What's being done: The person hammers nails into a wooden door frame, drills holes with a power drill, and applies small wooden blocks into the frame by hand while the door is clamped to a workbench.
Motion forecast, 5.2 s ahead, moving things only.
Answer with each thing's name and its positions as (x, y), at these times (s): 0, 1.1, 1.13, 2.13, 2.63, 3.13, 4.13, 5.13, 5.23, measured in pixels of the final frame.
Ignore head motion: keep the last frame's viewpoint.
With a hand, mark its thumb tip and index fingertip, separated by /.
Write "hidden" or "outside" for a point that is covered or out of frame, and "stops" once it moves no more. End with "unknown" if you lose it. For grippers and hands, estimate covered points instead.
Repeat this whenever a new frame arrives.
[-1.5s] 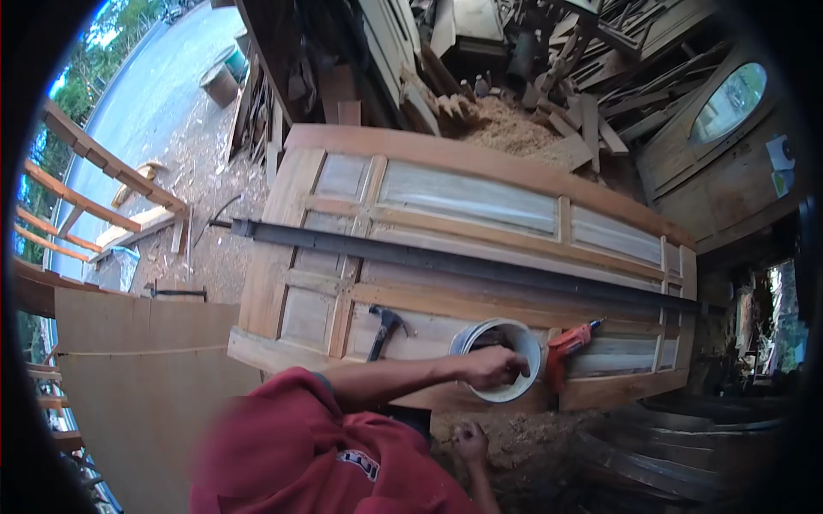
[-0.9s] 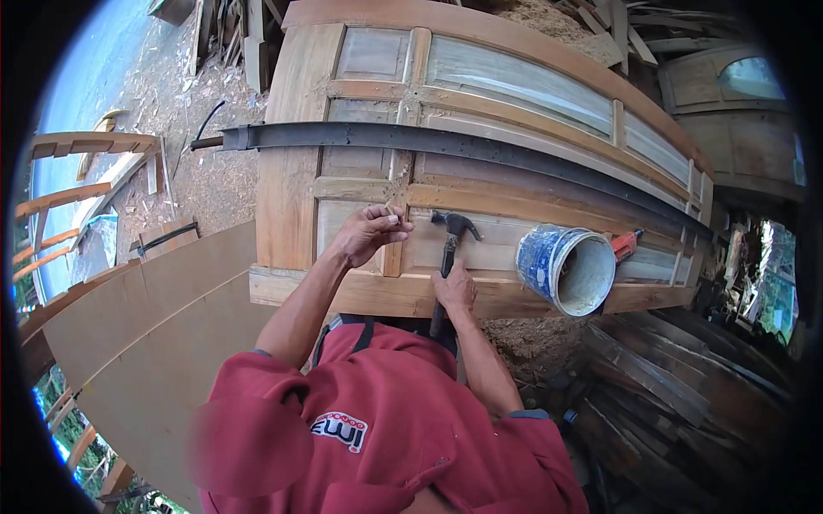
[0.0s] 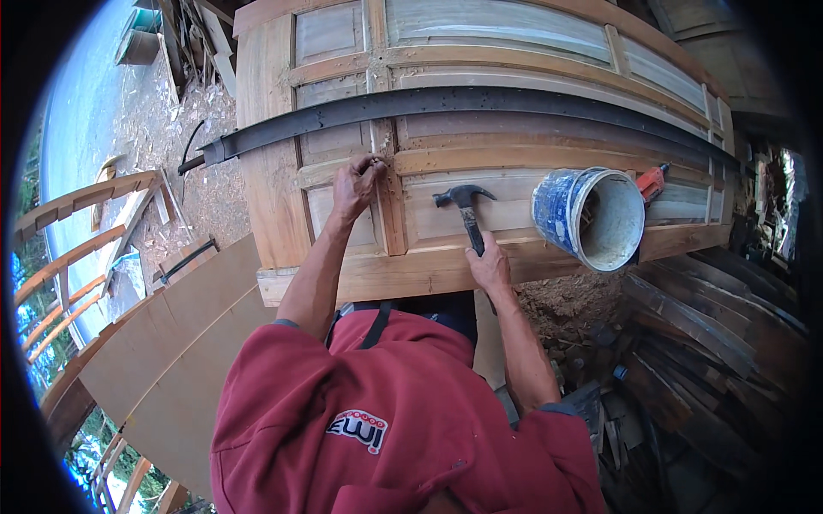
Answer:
claw hammer with black handle: (469, 218) (406, 198) (400, 196) (350, 187) (351, 187) (357, 180) (395, 185) (403, 193) (420, 200)
left hand: (381, 163)/(379, 158) (383, 170)/(383, 161) (383, 170)/(383, 161) (379, 174)/(378, 160) (335, 177)/(327, 163) (355, 165)/(351, 155) (393, 162)/(388, 153) stops
right hand: (470, 247)/(480, 236) (449, 233)/(459, 218) (449, 231)/(459, 215) (432, 210)/(431, 183) (432, 208)/(429, 181) (434, 213)/(435, 189) (447, 228)/(456, 209) (445, 209)/(450, 189) (451, 213)/(457, 195)

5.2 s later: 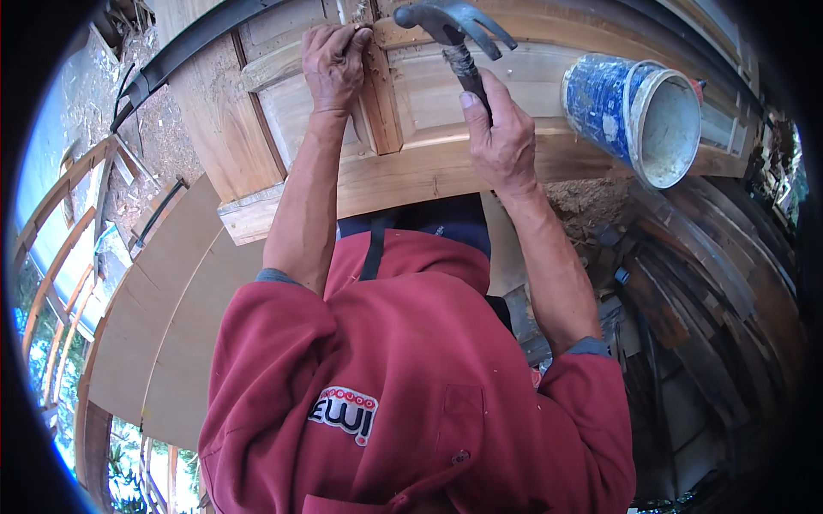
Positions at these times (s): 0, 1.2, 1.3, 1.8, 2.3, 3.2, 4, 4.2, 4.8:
claw hammer with black handle: (460, 58) (465, 79) (457, 74) (429, 54) (423, 59) (420, 48) (426, 58) (414, 64) (465, 162)
left hand: (373, 34)/(361, 29) (370, 34)/(359, 30) (370, 35)/(361, 29) (369, 44)/(366, 31) (373, 47)/(371, 34) (328, 51)/(321, 10) (327, 57)/(322, 14) (322, 58)/(319, 18) (667, 116)/(681, 117)
right hand: (468, 98)/(476, 73) (471, 120)/(478, 96) (465, 115)/(473, 88) (443, 94)/(447, 66) (447, 96)/(450, 65) (446, 91)/(445, 61) (434, 98)/(439, 67) (431, 98)/(436, 71) (475, 189)/(487, 175)

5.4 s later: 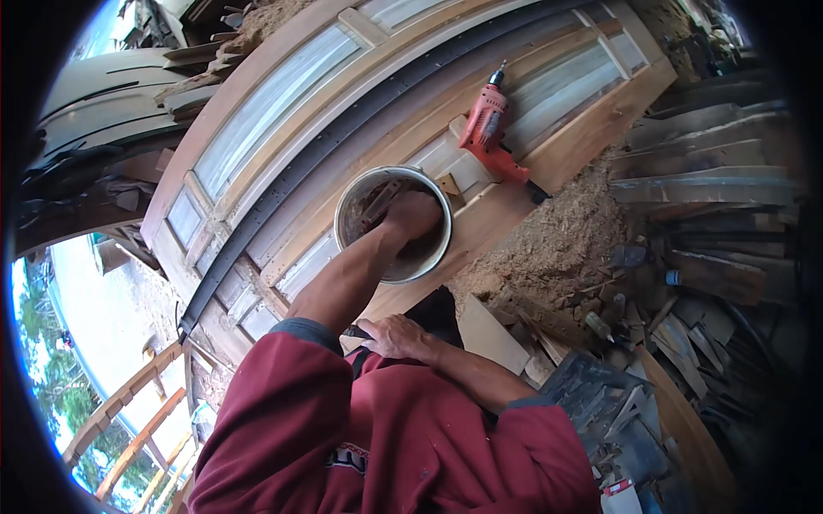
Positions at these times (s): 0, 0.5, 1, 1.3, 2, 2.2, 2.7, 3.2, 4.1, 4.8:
claw hammer with black handle: (356, 332) (365, 327) (320, 325) (336, 331) (368, 318) (368, 332) (312, 279) (282, 224) (223, 213) (220, 200)
left hand: (426, 217)/(422, 219) (435, 228)/(431, 223) (489, 324)/(508, 313) (426, 212)/(421, 214) (429, 203)/(433, 201) (429, 218)/(429, 210) (202, 218)/(199, 211) (223, 211)/(225, 208) (223, 217)/(218, 214) (207, 215)/(202, 204)
right hand: (366, 343)/(366, 327) (369, 338)/(370, 321) (350, 346)/(353, 334) (349, 345)/(350, 327) (367, 330)/(367, 309) (362, 337)/(358, 316) (320, 305)/(320, 286) (280, 255)/(287, 240) (238, 230)/(221, 210) (242, 209)/(223, 194)

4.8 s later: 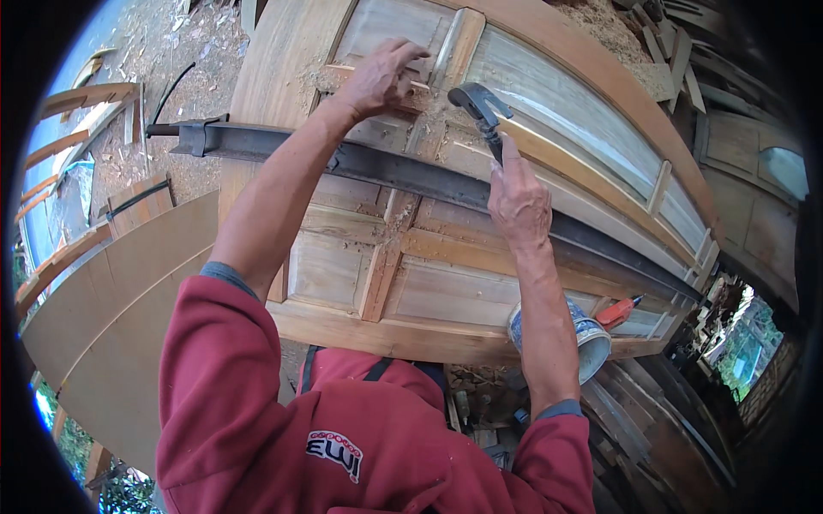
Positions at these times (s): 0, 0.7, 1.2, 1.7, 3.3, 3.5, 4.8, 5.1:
claw hammer with black handle: (489, 125) (489, 125) (489, 122) (494, 135) (599, 402) (595, 387) (641, 328) (641, 328)
orange corded power drill: (615, 314) (615, 314) (615, 314) (615, 314) (615, 314) (615, 314) (605, 300) (626, 350)
left hand: (419, 77)/(433, 62) (404, 59)/(413, 51) (405, 64)/(416, 57) (402, 66)/(416, 59) (582, 382)/(585, 379) (584, 397)/(584, 394) (597, 301)/(607, 283) (619, 350)/(626, 328)
right hand: (497, 176)/(511, 140) (506, 167)/(509, 131) (511, 168)/(512, 134) (508, 166)/(508, 136) (590, 402)/(585, 403) (588, 390)/(589, 388) (601, 381)/(603, 373) (623, 372)/(622, 362)

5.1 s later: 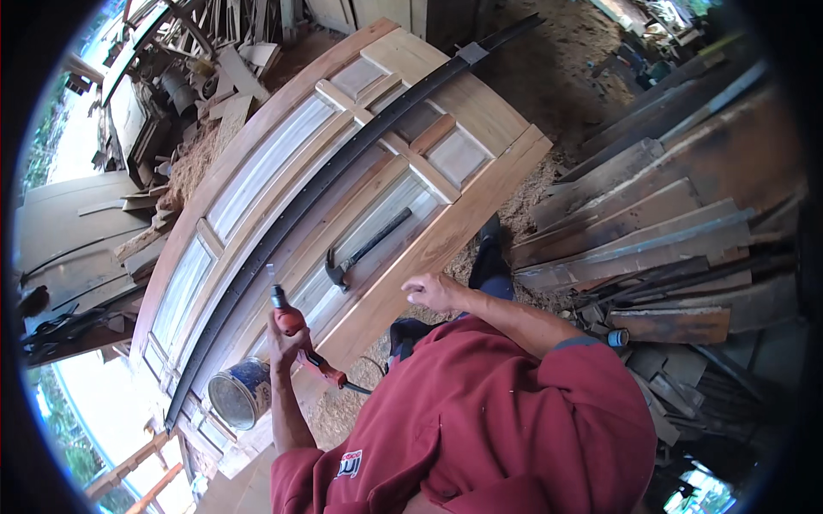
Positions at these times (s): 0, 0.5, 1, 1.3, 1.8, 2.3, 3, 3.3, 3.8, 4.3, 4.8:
claw hammer with black handle: (364, 249) (364, 249) (364, 249) (364, 249) (364, 249) (364, 249) (364, 249) (364, 249) (364, 249) (364, 249) (340, 212)
orange corded power drill: (292, 329) (466, 145) (540, 96) (512, 92) (462, 64) (424, 54) (406, 57) (430, 56) (456, 85) (413, 275) (391, 305)
left hand: (305, 330)/(284, 313) (448, 147)/(416, 127) (477, 89)/(496, 93) (446, 93)/(465, 94) (405, 85)/(422, 77) (374, 83)/(387, 66) (371, 86)/(384, 65) (388, 78)/(403, 65) (424, 75)/(430, 82) (377, 305)/(388, 294) (356, 341)/(365, 334)
right hand: (409, 299)/(406, 290) (489, 169)/(461, 185) (569, 97)/(554, 87) (533, 95)/(525, 80) (483, 61)/(468, 42) (450, 56)/(430, 32) (415, 53)/(393, 32) (443, 53)/(436, 37) (473, 93)/(469, 93) (377, 242)/(366, 242) (363, 201)/(360, 200)

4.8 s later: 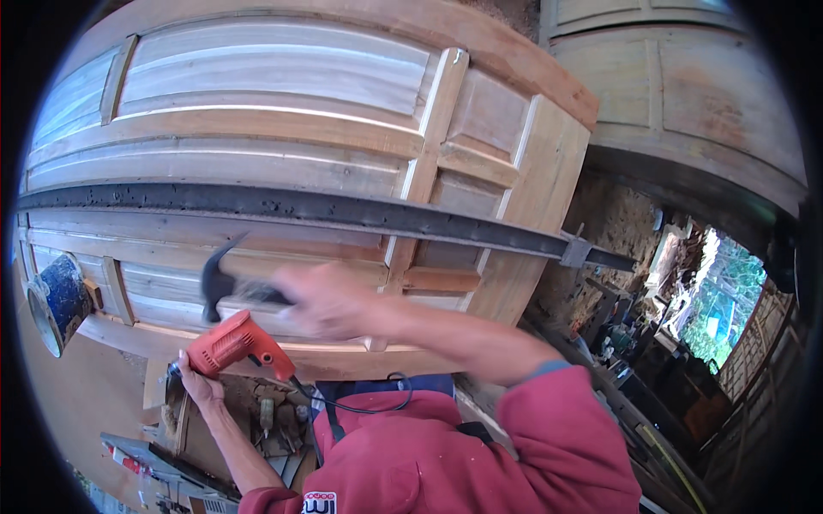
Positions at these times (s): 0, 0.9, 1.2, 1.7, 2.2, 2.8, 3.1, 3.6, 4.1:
claw hammer with black handle: (251, 288) (492, 77) (466, 95) (458, 132) (471, 97) (523, 163) (502, 208) (485, 242) (479, 197)
orange corded power drill: (231, 344) (227, 317) stops
left hand: (178, 353)/(191, 341) (374, 146)/(379, 119) (371, 150)/(378, 121) (374, 152)/(382, 123) (372, 149)/(382, 123) (379, 150)/(384, 123) (396, 148)/(395, 125) (429, 156)/(404, 135) (441, 142)/(409, 130)
right hand: (288, 313)/(289, 289) (498, 104)/(498, 116) (481, 126)/(487, 126) (470, 150)/(477, 146) (479, 129)/(485, 126) (528, 186)/(522, 183) (519, 221)/(518, 189) (508, 237)/(495, 221) (506, 201)/(490, 181)

